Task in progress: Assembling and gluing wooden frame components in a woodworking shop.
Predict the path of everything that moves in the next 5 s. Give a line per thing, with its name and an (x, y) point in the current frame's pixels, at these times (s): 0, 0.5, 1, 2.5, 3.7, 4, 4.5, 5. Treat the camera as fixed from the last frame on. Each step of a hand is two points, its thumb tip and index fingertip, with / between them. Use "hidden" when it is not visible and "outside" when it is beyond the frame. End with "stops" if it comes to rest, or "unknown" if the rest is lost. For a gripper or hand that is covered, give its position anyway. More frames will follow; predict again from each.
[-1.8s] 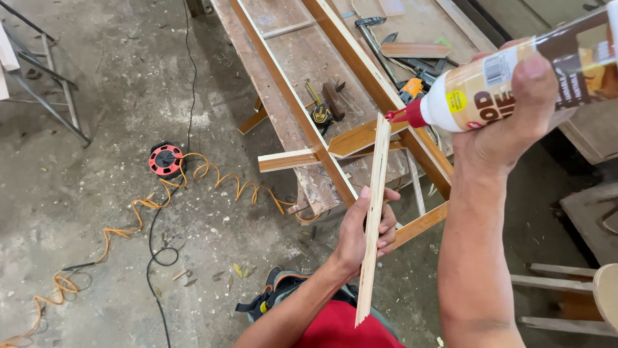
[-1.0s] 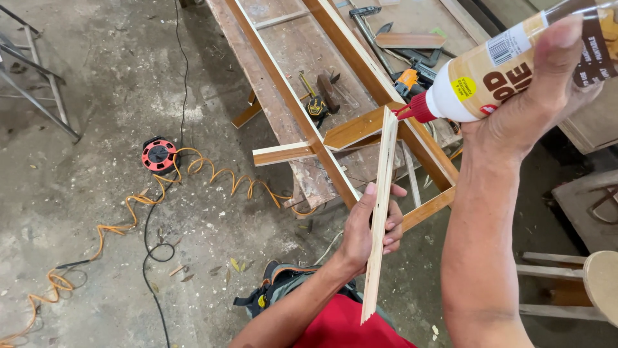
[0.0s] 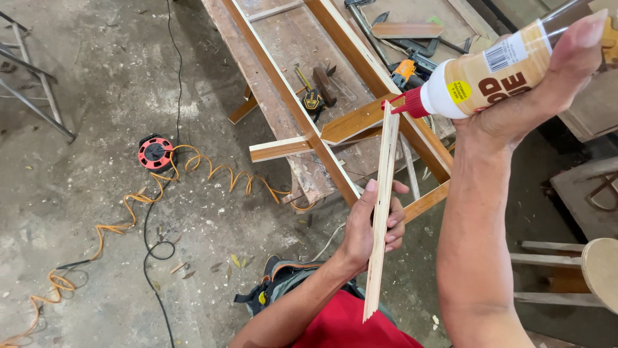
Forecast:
wood glue bottle with red nozzle: (510, 66) (510, 75) (504, 83) (496, 113) (491, 138) (490, 146) (497, 156) (507, 168)
plywood strip with pointed ends: (381, 211) (382, 208) (384, 192) (369, 148) (344, 126) (337, 122) (334, 121) (326, 120)
left hand: (368, 181)/(405, 193) (367, 179)/(406, 190) (366, 166)/(406, 172) (351, 128)/(391, 125) (319, 105)/(358, 87) (310, 104)/(351, 85) (310, 103)/(349, 96) (298, 98)/(336, 88)
right hand: (590, 49)/(557, 39) (595, 57)/(552, 47) (586, 76)/(546, 58) (568, 114)/(500, 100) (557, 145)/(488, 121) (560, 152)/(499, 117) (565, 161)/(498, 136) (578, 178)/(510, 149)

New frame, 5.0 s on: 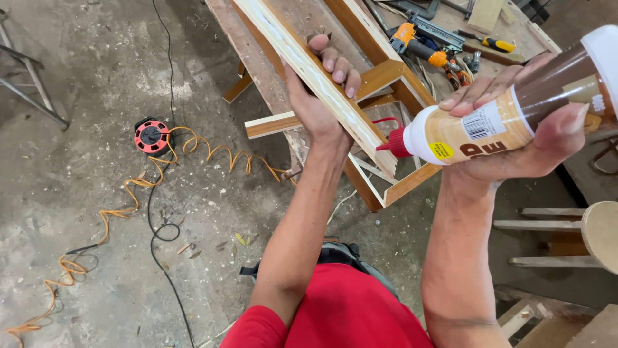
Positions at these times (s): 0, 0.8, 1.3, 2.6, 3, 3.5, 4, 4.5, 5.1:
wood glue bottle with red nozzle: (507, 116) (496, 120) (574, 84) (504, 95) (508, 102) (508, 116) (557, 92) (509, 107) (455, 104)
plywood strip with pointed ends: (317, 79) (296, 78) (345, 160) (328, 167) (327, 164) (328, 164) (300, 104) (271, 142) (304, 147)
left hand: (286, 57)/(325, 42) (271, 57)/(298, 45) (336, 165)/(332, 142) (329, 176)/(322, 155) (328, 174)/(321, 152) (329, 174)/(323, 152) (294, 133)/(282, 124) (247, 148)/(256, 143) (286, 166)/(296, 161)
right hand: (582, 120)/(510, 96) (556, 123)/(498, 98) outside/(544, 50) (494, 132)/(458, 120) (570, 116)/(501, 100) (601, 118)/(503, 70) (581, 99)/(523, 83) (585, 121)/(529, 83) (545, 120)/(497, 48)

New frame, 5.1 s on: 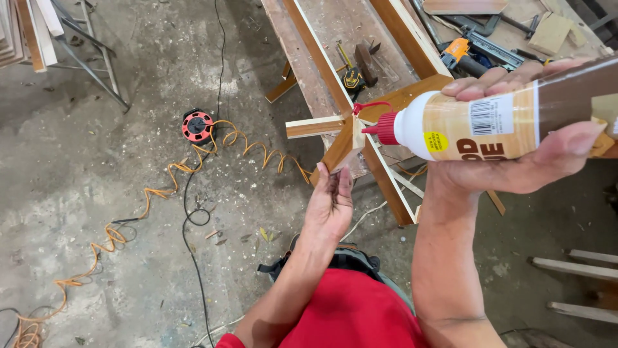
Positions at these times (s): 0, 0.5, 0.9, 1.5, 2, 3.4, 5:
wood glue bottle with red nozzle: (502, 121) (492, 115) (488, 105) (463, 85) (448, 75) (369, 79) outside
plywood strip with pointed ends: (340, 150) (346, 151) (350, 149) (343, 141) (340, 137) (303, 121) hidden
left hand: (319, 166)/(330, 162) (322, 167)/(334, 163) (327, 169)/(339, 166) (322, 165)/(334, 162) (319, 159)/(331, 156) (285, 146)/(300, 143) unknown
right hand: (599, 145)/(554, 68) (579, 134)/(541, 64) (570, 120)/(523, 65) (538, 90)/(496, 49) (519, 81)/(482, 41) (406, 102)/(409, 45) (349, 1)/outside

